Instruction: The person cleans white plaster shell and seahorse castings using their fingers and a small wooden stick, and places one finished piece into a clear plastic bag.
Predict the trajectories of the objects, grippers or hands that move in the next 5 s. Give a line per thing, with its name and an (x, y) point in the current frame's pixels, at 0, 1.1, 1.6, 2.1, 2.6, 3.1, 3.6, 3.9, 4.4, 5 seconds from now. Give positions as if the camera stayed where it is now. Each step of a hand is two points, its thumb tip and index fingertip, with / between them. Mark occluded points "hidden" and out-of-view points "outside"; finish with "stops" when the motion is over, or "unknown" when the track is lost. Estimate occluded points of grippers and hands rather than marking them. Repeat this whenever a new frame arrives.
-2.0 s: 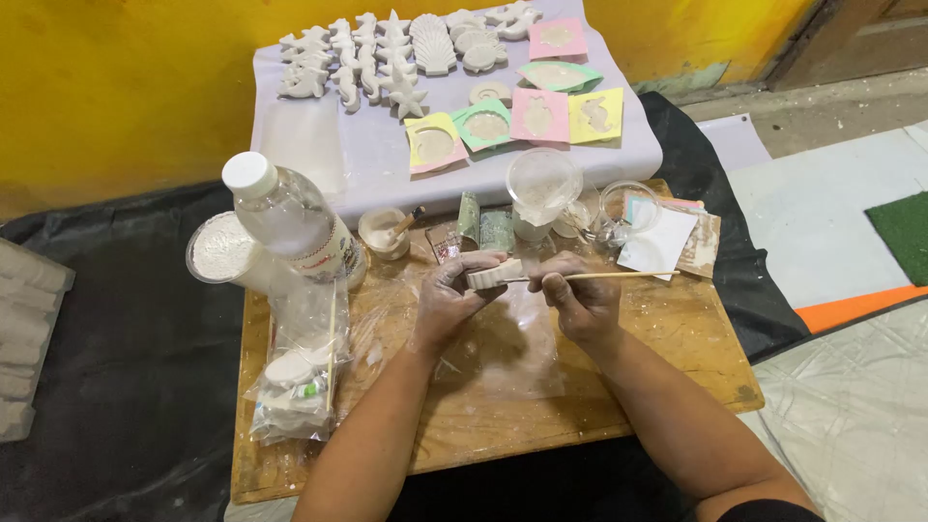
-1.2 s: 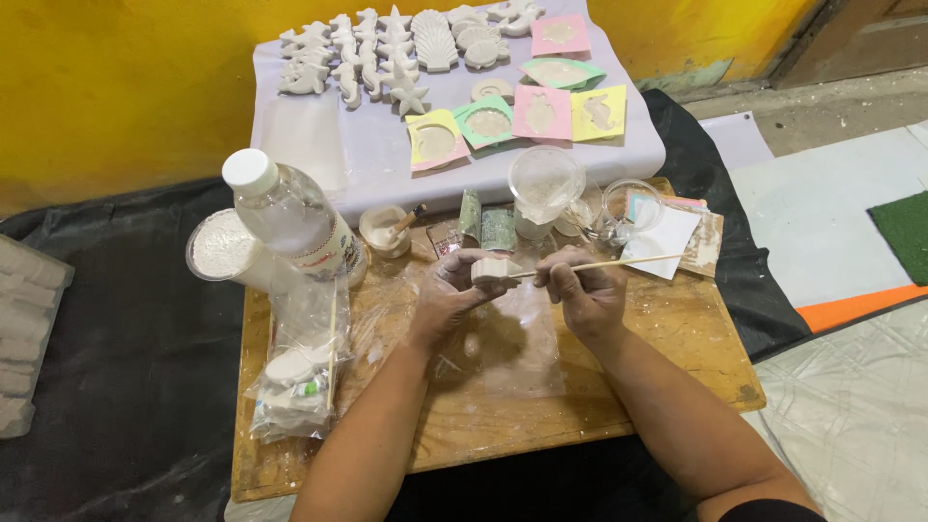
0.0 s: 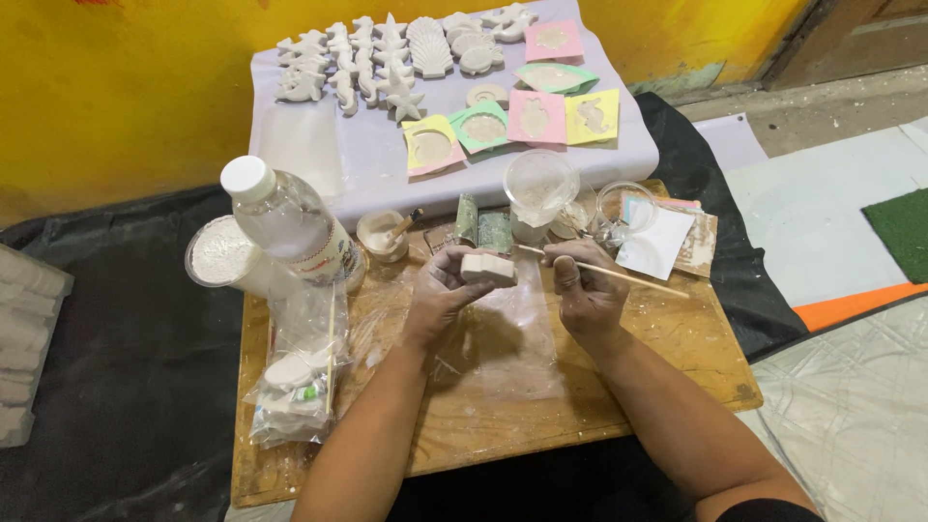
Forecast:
white plaster scallop shell: (487, 270) (469, 267) (452, 285) (462, 290) (476, 288) (481, 288) (484, 280) (484, 284) (486, 284) (489, 278)
thin wooden stick tool: (603, 271) (589, 271) (582, 279) (570, 277) (557, 222) (534, 254) (699, 188) (659, 181) (631, 181) (641, 186)
left hand: (495, 289)/(477, 259) (440, 245)/(466, 240) (405, 244)/(481, 241) (431, 249)/(494, 259) (467, 263)/(486, 270) (468, 268)/(481, 273) (490, 285)/(485, 268) (497, 286)/(487, 259) (496, 299)/(482, 263) (495, 296)/(468, 247)
right hand: (563, 256)/(546, 252) (549, 256)/(535, 253) (543, 272)/(528, 264) (535, 275)/(522, 275) (545, 250)/(538, 241) (541, 252)/(533, 230) (684, 187)/(686, 176) (640, 181)/(645, 176) (616, 195)/(659, 159) (502, 289)/(520, 278)

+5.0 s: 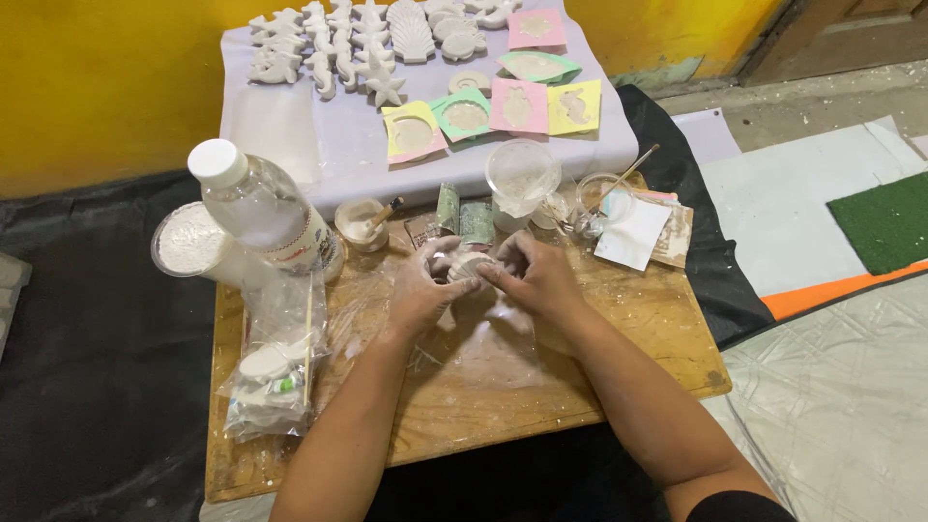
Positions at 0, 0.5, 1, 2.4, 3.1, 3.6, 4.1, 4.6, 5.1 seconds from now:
white plaster scallop shell: (473, 267) (483, 268) (503, 248) (523, 235) (510, 244) (504, 255) (504, 257) stops
clear plastic bag: (494, 325) (494, 325) (500, 323) (483, 323) (473, 325) (474, 327) (478, 333) stops
left hand: (478, 285)/(451, 235) (484, 287)/(458, 238) (480, 275)/(445, 259) (481, 267)/(450, 236) (484, 276)/(456, 240) (473, 266)/(457, 240) (463, 249)/(452, 241) (462, 252)/(466, 251) (492, 280)/(480, 248)
right hand: (485, 277)/(503, 266) (485, 273)/(490, 263) (516, 237)/(509, 244) (523, 247)/(531, 222) (514, 260)/(520, 226) (507, 267)/(511, 238) (506, 262)/(511, 242) (504, 258)/(508, 243) (498, 258)/(501, 238)

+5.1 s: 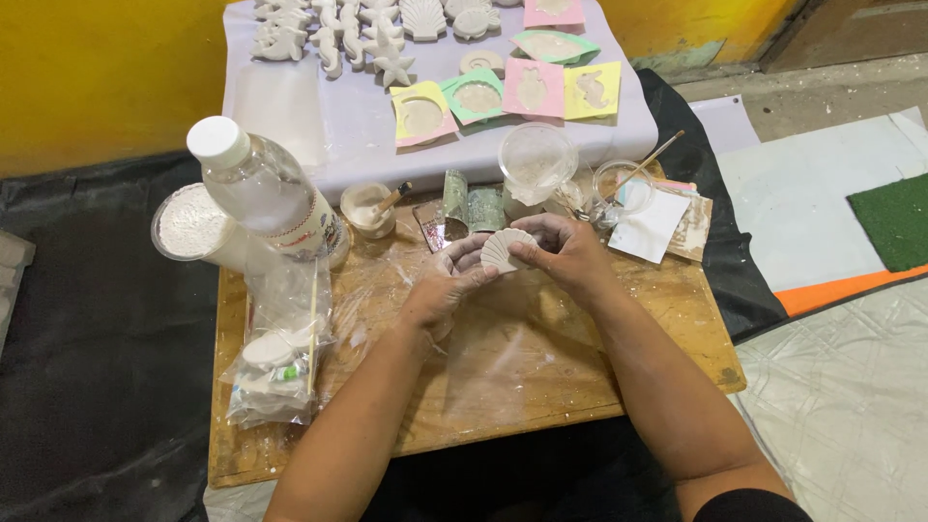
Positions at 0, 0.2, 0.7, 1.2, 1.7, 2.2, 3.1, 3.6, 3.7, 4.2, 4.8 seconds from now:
white plaster scallop shell: (508, 249) (508, 244) (507, 247) (512, 244) (510, 256) (505, 251) (489, 243) (494, 259) (497, 261) (493, 276) (498, 269)
clear plastic bag: (486, 334) (486, 337) (491, 336) (490, 338) (488, 342) (490, 336) (502, 315) (509, 317) (511, 317) (516, 325) (520, 324)
left hand: (502, 272)/(489, 238) (495, 258)/(489, 249) (498, 256)/(497, 265) (514, 284)/(505, 242) (481, 253)/(497, 253) (486, 249)/(497, 235) (477, 246)/(477, 222) (491, 252)/(494, 252) (489, 253)/(492, 255) (492, 254)/(487, 274) (499, 274)/(502, 251)
right hand: (508, 248)/(512, 228) (511, 241)/(515, 221) (511, 246)/(514, 224) (512, 243)/(518, 216) (513, 238)/(511, 223) (511, 238)/(522, 222) (519, 236)/(520, 239) (524, 234)/(526, 246) (522, 232)/(522, 245) (507, 256)/(495, 242) (519, 237)/(517, 250)

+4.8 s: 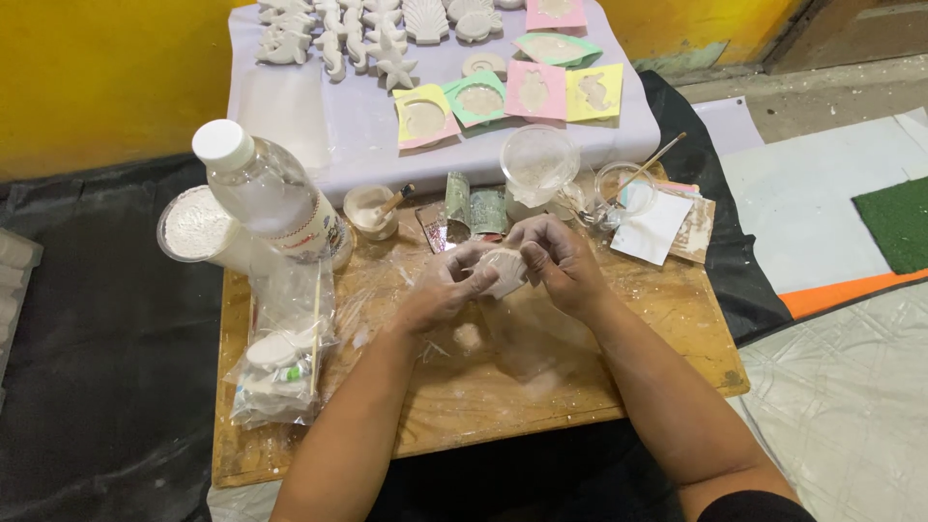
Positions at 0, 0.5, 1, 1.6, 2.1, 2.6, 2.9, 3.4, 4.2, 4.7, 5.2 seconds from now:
white plaster scallop shell: (500, 271) (507, 278) (534, 325) (524, 292) (486, 241) (482, 250) (488, 280) (485, 256) (509, 236) (490, 250) (487, 243)
clear plastic bag: (522, 326) (514, 307) (515, 293) (492, 252) (449, 201) (437, 223) (449, 237) (452, 228) (538, 167) (521, 203) (502, 187)
left hand: (501, 276)/(504, 253) (478, 248)/(489, 248) (472, 252)/(498, 242) (512, 295)/(507, 273) (500, 272)/(474, 214) (460, 234)/(474, 230) (464, 229)/(479, 241) (466, 231)/(474, 227) (481, 249)/(478, 241) (446, 234)/(454, 242) (442, 238)/(454, 236)
right hand: (522, 240)/(520, 252) (529, 243)/(532, 248) (550, 244)/(550, 246) (564, 231)/(573, 199) (502, 262)/(507, 242) (505, 246)/(514, 239) (510, 273)/(507, 246) (493, 271)/(495, 255) (526, 237)/(516, 223) (496, 272)/(497, 217) (496, 265)/(503, 220)

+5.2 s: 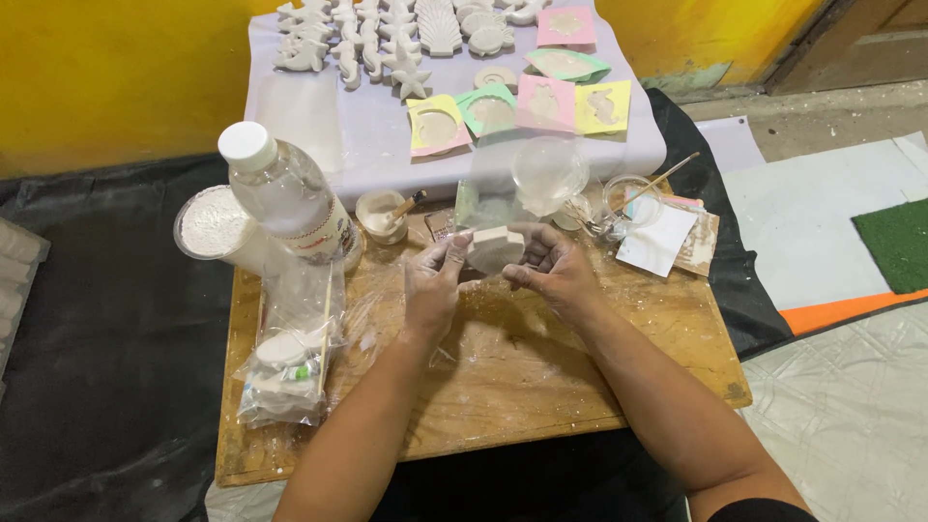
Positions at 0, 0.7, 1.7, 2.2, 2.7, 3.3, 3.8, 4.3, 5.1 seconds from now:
white plaster scallop shell: (494, 249) (487, 270) (510, 237) (511, 242) (502, 263) (484, 248) (486, 247) (491, 258) (482, 238)
clear plastic bag: (510, 196) (456, 216) (515, 181) (482, 188) (470, 237) (451, 240) stops
left hand: (450, 243)/(462, 242) (481, 248)/(490, 238) (493, 269)/(493, 260) (506, 282)/(496, 280) (469, 250)/(484, 236) (459, 243)/(476, 241) (484, 263)/(484, 247) (472, 245)/(488, 240) (459, 238)/(473, 261)
right hand: (503, 272)/(510, 228) (505, 265)/(508, 288) (508, 262)/(513, 258) (496, 279)/(505, 252) (497, 310)/(492, 254) (504, 262)/(506, 278) (495, 284)/(501, 289) (485, 290)/(492, 268) (511, 258)/(508, 235)

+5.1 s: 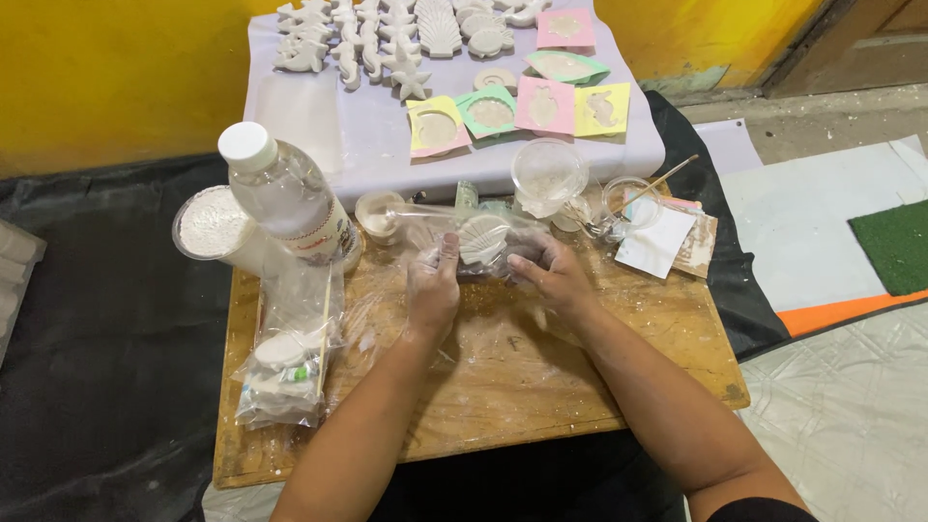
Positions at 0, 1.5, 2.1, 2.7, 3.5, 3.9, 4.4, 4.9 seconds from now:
white plaster scallop shell: (483, 239) (513, 253) (517, 262) (510, 281) (489, 265) (508, 267) (497, 260) (509, 245)
clear plastic bag: (457, 236) (544, 209) (544, 229) (543, 237) (512, 226) (537, 213) (527, 211) (564, 205)
left hand: (460, 239)/(474, 262) (510, 282)/(497, 255) (506, 258)/(494, 257) (478, 252)/(491, 257) (460, 241)/(474, 233) (500, 258)/(498, 251) (465, 258)/(480, 253) (489, 252)/(486, 250)
right hand: (512, 259)/(509, 236) (509, 253)/(530, 256) (516, 239)/(528, 234) (528, 234)/(538, 239) (502, 260)/(510, 250) (525, 236)/(526, 244) (497, 264)/(522, 233) (515, 246)/(532, 231)

